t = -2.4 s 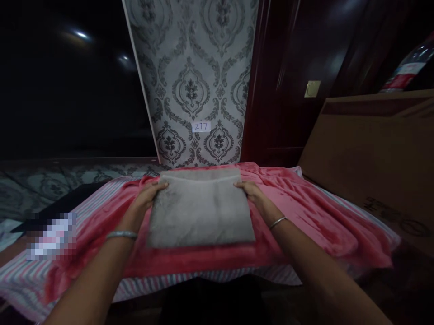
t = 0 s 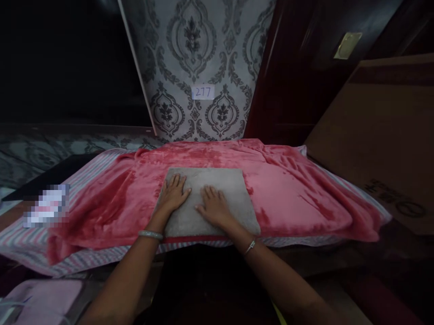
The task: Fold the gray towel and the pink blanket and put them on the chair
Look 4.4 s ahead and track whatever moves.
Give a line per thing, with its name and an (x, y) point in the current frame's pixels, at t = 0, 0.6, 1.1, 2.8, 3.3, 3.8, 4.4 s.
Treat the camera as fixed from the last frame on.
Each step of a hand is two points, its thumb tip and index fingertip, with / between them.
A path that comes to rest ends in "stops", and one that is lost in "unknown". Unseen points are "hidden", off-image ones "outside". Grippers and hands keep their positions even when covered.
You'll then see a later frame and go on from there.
gray towel: (206, 200) (206, 200) (206, 200) (202, 203) (208, 200) (213, 201) (219, 201)
left hand: (189, 189)/(184, 177) (189, 188)/(184, 176) (200, 217)/(200, 200) unknown
right hand: (198, 202)/(204, 186) (240, 206)/(244, 194) (203, 222)/(204, 204) (242, 188)/(239, 188) (237, 182)/(237, 178) (234, 188)/(236, 175) (214, 205)/(216, 191)

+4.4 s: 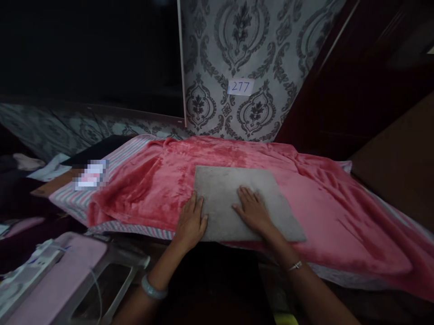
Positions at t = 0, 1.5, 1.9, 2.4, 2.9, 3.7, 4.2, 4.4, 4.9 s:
gray towel: (239, 202) (234, 204) (233, 202) (235, 200) (230, 195) (218, 202) (218, 202) (218, 202) (222, 196)
left hand: (205, 214)/(203, 199) (203, 183)/(199, 172) (203, 184)/(201, 185) (208, 190)/(205, 188) (207, 149)/(209, 142) (217, 170)/(214, 160) (216, 177)/(213, 166) (213, 178)/(211, 167) (193, 204)/(188, 193)
right hand: (234, 205)/(237, 191) (269, 186)/(269, 182) (274, 188)/(270, 192) (275, 191)/(272, 190) (276, 213)/(272, 200) (233, 167)/(231, 157) (224, 172)/(224, 164) (225, 172)/(226, 164) (262, 200)/(260, 191)

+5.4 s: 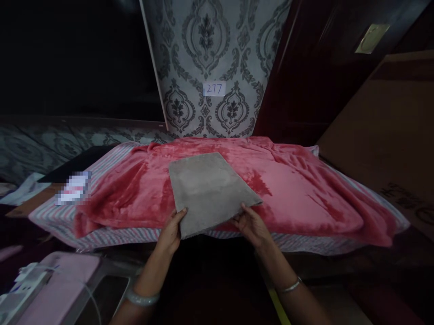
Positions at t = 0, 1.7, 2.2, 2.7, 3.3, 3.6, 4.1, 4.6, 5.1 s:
gray towel: (207, 190) (234, 207) (236, 197) (216, 202) (215, 196) stops
left hand: (188, 210)/(188, 206) (218, 190)/(213, 192) (182, 174)/(180, 177) (176, 182)/(173, 181) (200, 184)/(194, 173) (195, 176)/(191, 168) (195, 176)/(195, 168) (196, 175)/(196, 167) (199, 188)/(199, 178)

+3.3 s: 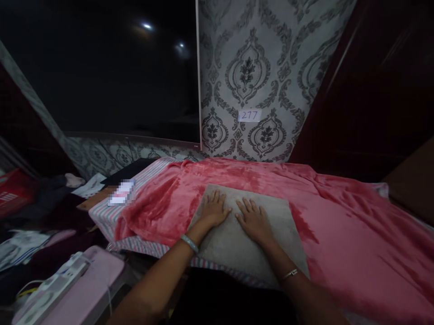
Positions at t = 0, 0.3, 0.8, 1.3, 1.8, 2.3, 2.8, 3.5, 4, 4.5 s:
gray towel: (248, 233) (248, 233) (248, 233) (248, 233) (248, 233) (248, 233) (248, 233) (248, 233) (246, 228) (246, 219)
left hand: (229, 207)/(224, 194) (224, 198)/(220, 189) (224, 197)/(224, 189) (226, 197)/(225, 188) (228, 213)/(228, 200) (228, 214)/(228, 202) (234, 238)/(237, 221) (201, 254)/(209, 229) (195, 253)/(207, 231) (202, 234)/(205, 225)
right hand: (237, 215)/(237, 202) (237, 214)/(237, 201) (232, 202)/(233, 192) (288, 216)/(288, 206) (235, 226)/(235, 211) (286, 249)/(288, 232) (241, 243)/(240, 224) (274, 265)/(277, 240) (290, 285)/(276, 251) (288, 259)/(283, 247)

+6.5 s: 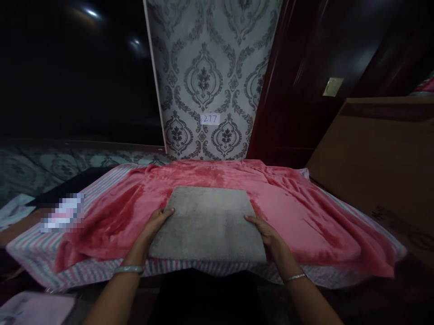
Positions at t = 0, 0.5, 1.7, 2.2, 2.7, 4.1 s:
gray towel: (209, 223) (211, 228) (186, 239) (187, 245) (200, 242) (207, 225)
right hand: (244, 219)/(241, 220) (248, 224)/(242, 228) (232, 265)/(223, 274) (212, 209)/(212, 207) (226, 225)/(224, 223) (221, 193)/(222, 196)

